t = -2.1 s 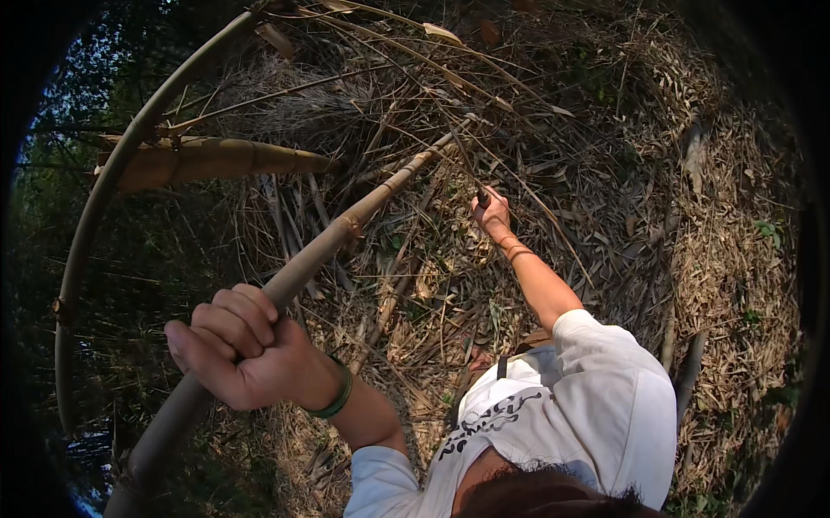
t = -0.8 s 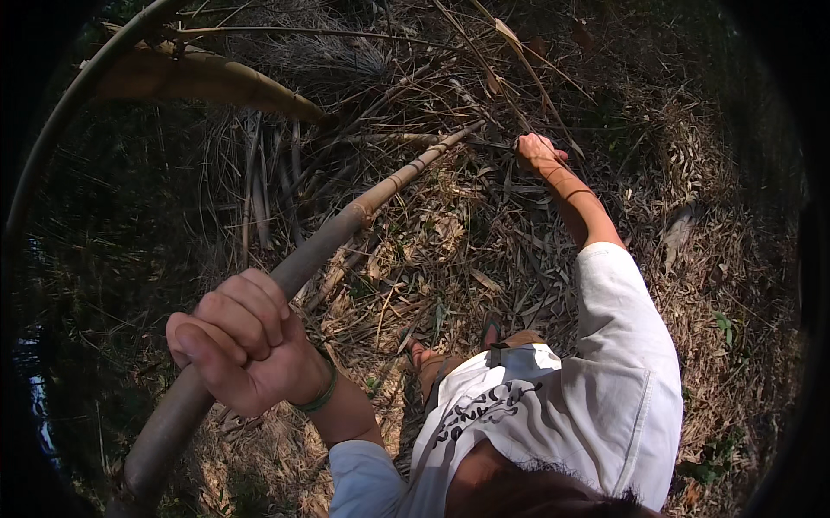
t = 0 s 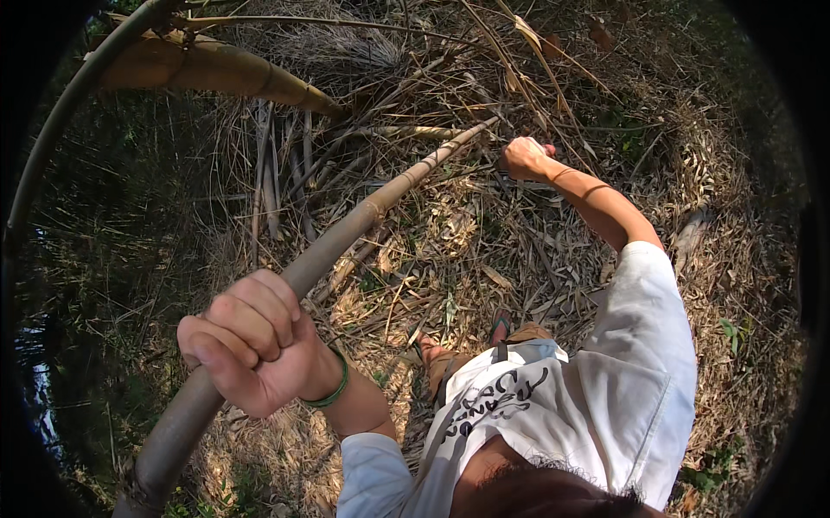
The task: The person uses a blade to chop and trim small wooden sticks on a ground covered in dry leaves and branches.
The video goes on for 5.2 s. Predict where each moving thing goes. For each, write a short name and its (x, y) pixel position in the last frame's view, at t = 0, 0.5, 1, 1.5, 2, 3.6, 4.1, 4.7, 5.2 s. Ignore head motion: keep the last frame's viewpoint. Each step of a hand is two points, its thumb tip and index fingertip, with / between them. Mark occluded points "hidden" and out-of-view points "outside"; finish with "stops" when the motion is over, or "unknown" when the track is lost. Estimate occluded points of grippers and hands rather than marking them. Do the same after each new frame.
long bamboo pole: (337, 240) (350, 241) (367, 240) (376, 226) (361, 173) (374, 195) (380, 190) (402, 72) (382, 5)
machete with wooden handle: (498, 168) (483, 156) (470, 173) (456, 203) (471, 224) (478, 179) (467, 222) (503, 205) (447, 192)
left hand: (191, 351)/(242, 364) (213, 355)/(262, 363) (223, 359)/(267, 367) (214, 336)/(266, 353) (148, 226)/(206, 275) (207, 285)/(254, 311) (231, 282)/(271, 307) outside/(208, 77) unknown
right hand: (508, 165)/(516, 165) (501, 158)/(504, 157) (504, 162)/(513, 162) (505, 186)/(505, 181) (491, 233)/(492, 225) (522, 157)/(524, 157) (506, 179)/(507, 175) (487, 229)/(493, 237) (433, 208)/(437, 207)

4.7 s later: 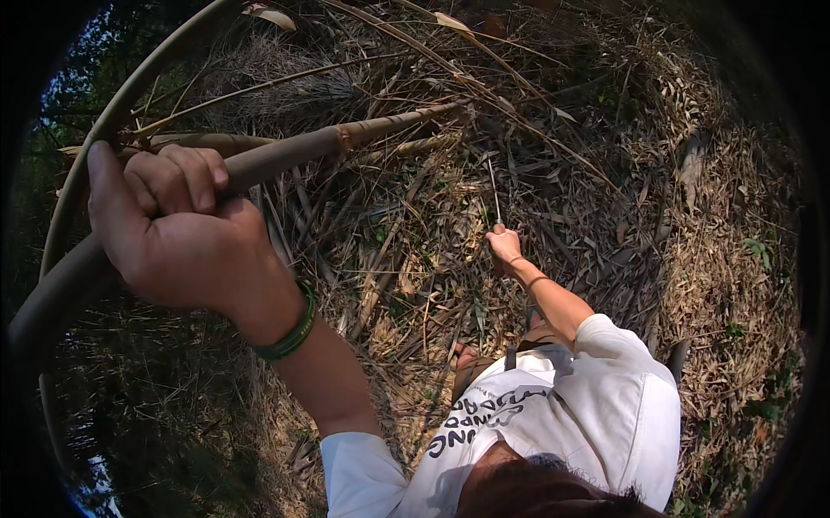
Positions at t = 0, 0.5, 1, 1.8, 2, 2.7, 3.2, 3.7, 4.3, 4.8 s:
long bamboo pole: (296, 150) (278, 74) (257, 217) (372, 402) (360, 483) (337, 503) (388, 495) (498, 501) (355, 514) (348, 486)
machete with wooden handle: (495, 201) (439, 203) (442, 249) (413, 247) (371, 347) (369, 360) (486, 251) (495, 191) (573, 186) (773, 350)
left hand: (107, 165)/(146, 228) (101, 54)/(116, 24) (148, 248)/(176, 276) (326, 494)/(345, 494) outside outside unknown
right hand: (487, 229)/(495, 235) (431, 223)/(435, 221) (445, 294)/(458, 296) (401, 293)/(407, 288) (375, 397)/(382, 390) (344, 412)/(356, 405) (444, 299)/(457, 305) (478, 223)/(483, 236) (506, 214)/(501, 218) (647, 251)/(636, 264)

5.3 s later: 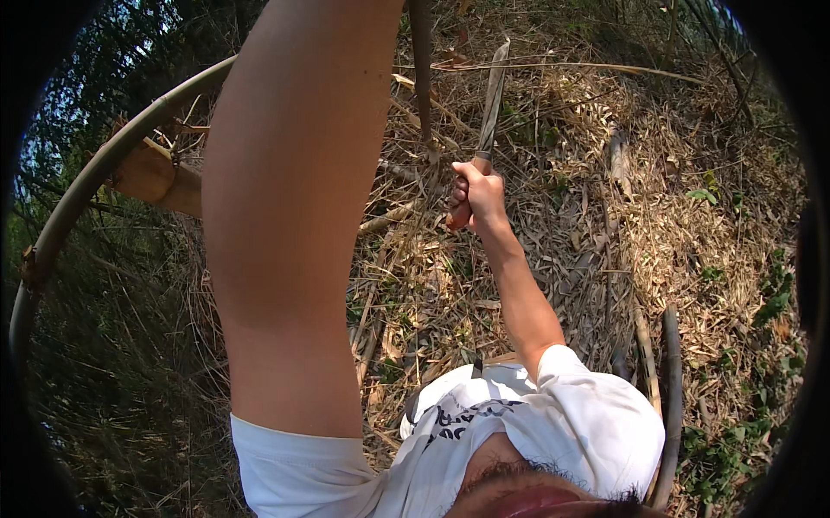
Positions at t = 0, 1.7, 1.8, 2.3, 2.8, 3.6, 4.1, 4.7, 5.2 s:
long bamboo pole: (420, 45) hidden (319, 156) (291, 152) (277, 164) (304, 158) (303, 163) (305, 168) (320, 173)
machete with wooden handle: (490, 119) (425, 162) (418, 163) (414, 236) (409, 172) (403, 254) (395, 228) (405, 214) (402, 208)
right hand: (458, 169)/(463, 177) (445, 156)/(459, 155) (438, 155)/(453, 154) (438, 257)/(442, 258) (417, 176)/(420, 169) (427, 204)/(427, 199) (429, 210)/(435, 207) (428, 200)/(438, 196) (429, 181)/(432, 177)

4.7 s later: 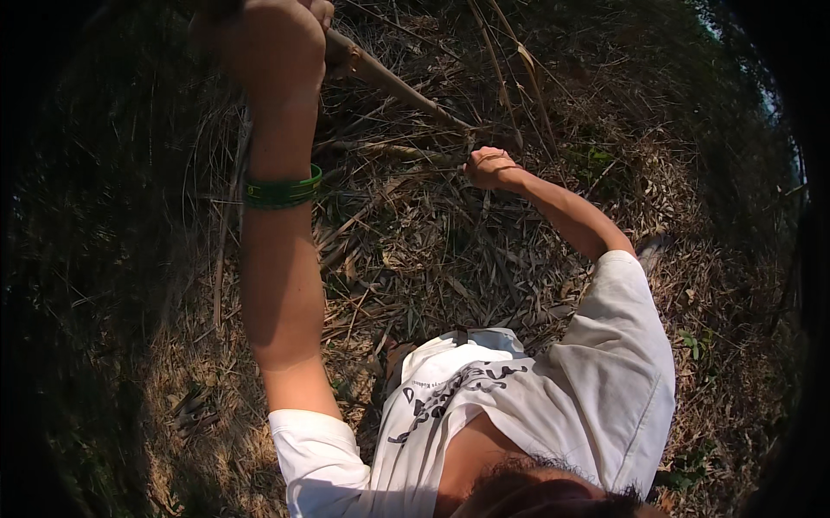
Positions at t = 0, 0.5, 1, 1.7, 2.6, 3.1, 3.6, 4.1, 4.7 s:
long bamboo pole: (372, 71) (383, 87) (307, 106) (341, 83) (310, 270) (392, 379) (300, 373) (309, 363) (297, 381)
machete with wooden handle: (441, 166) (442, 158) (528, 162) (455, 193) (503, 292) (518, 329) (510, 307) (471, 265) (632, 66)
left hand: outside outside (212, 9)/(210, 59) outside/(222, 52) (211, 337)/(234, 346) (344, 479)/(354, 446) (233, 421)/(236, 415) (241, 425)/(269, 417) (259, 423)/(280, 415)
right hand: (469, 168)/(480, 171) (481, 152)/(487, 150) (541, 187)/(544, 185) (443, 208)/(450, 211) (523, 348)/(522, 346) (525, 332)/(523, 332) (511, 328)/(520, 329) (476, 312)/(485, 315) (499, 179)/(503, 197)

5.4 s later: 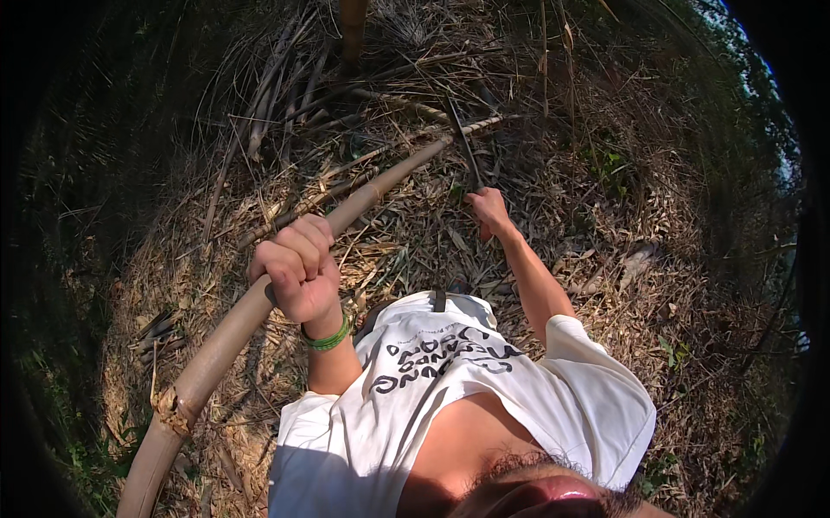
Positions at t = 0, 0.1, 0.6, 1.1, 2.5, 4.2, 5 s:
long bamboo pole: (353, 207) (353, 211) (358, 255) (398, 236) (322, 142) (296, 176) (315, 195)
machete with wooden handle: (466, 149) (471, 138) (463, 163) (482, 160) (448, 135) (435, 153) (481, 100)
left hand: (265, 270)/(295, 276) (272, 277)/(294, 284) (312, 330)/(322, 333) (314, 295)/(312, 308) (229, 164)/(236, 203) (230, 178)/(240, 213) (246, 238)/(269, 260)
right hand: (469, 196)/(476, 204) (483, 184)/(492, 193) (474, 218)/(482, 222) (480, 210)/(484, 219) (467, 160)/(467, 170) (434, 199)/(436, 203) (473, 159)/(480, 167)

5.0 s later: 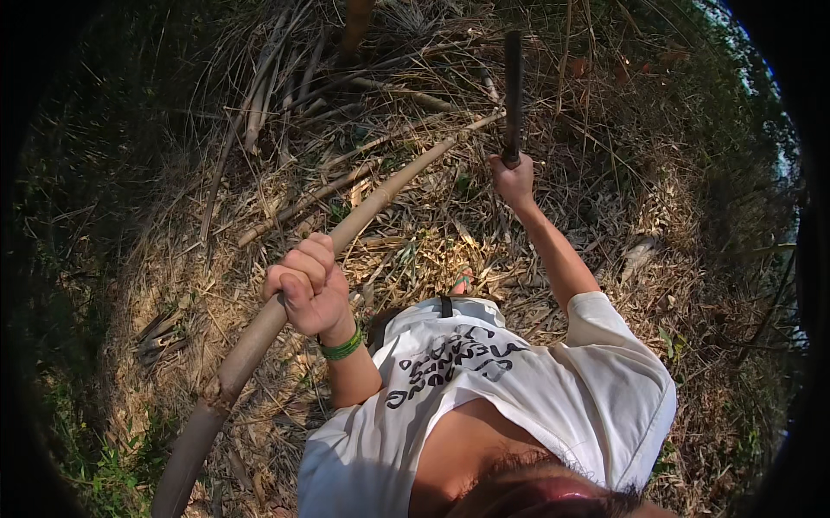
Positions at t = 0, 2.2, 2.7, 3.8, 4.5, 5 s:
long bamboo pole: (359, 218) (620, 57) (584, 7) (565, 19) outside (351, 82)
machete with wooden handle: (512, 106) (514, 124) (665, 114) (483, 115) (708, 189) (451, 125)
right hand: (502, 167)/(508, 175) (501, 154)/(500, 165) (620, 133)/(619, 146) (471, 146)/(475, 153) (605, 118)/(600, 129) (438, 174)/(445, 178)

